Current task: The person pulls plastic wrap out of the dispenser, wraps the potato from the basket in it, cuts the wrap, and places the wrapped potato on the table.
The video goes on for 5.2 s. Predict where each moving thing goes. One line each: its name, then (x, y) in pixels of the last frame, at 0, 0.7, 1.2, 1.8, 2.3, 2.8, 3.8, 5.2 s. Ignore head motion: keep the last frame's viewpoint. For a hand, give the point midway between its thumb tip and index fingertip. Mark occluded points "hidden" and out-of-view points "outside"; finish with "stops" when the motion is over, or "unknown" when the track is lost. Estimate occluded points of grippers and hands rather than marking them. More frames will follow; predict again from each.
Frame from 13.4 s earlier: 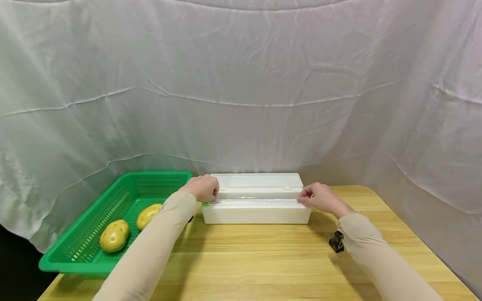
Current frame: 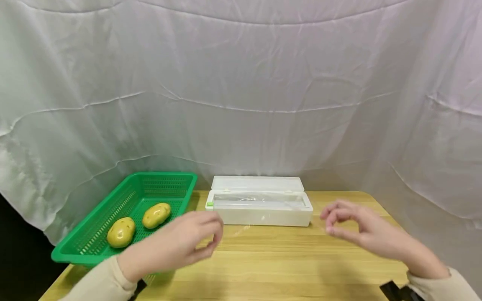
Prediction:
clear plastic wrap: (267, 217) (268, 257) (264, 257) (263, 256) (263, 257) (263, 259) (261, 263) (261, 263)
left hand: (217, 243) outside outside outside outside outside (201, 264) (173, 192)
right hand: (329, 232) (335, 300) outside outside outside outside (320, 278) (322, 241)

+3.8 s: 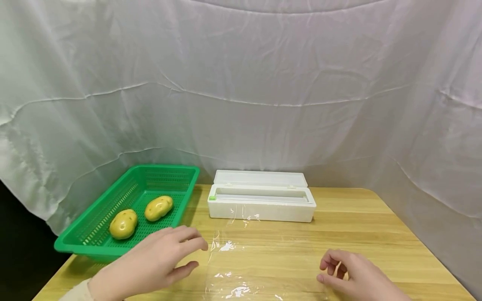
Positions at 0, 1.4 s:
left hand: (203, 259) (176, 185)
right hand: (322, 275) (325, 238)

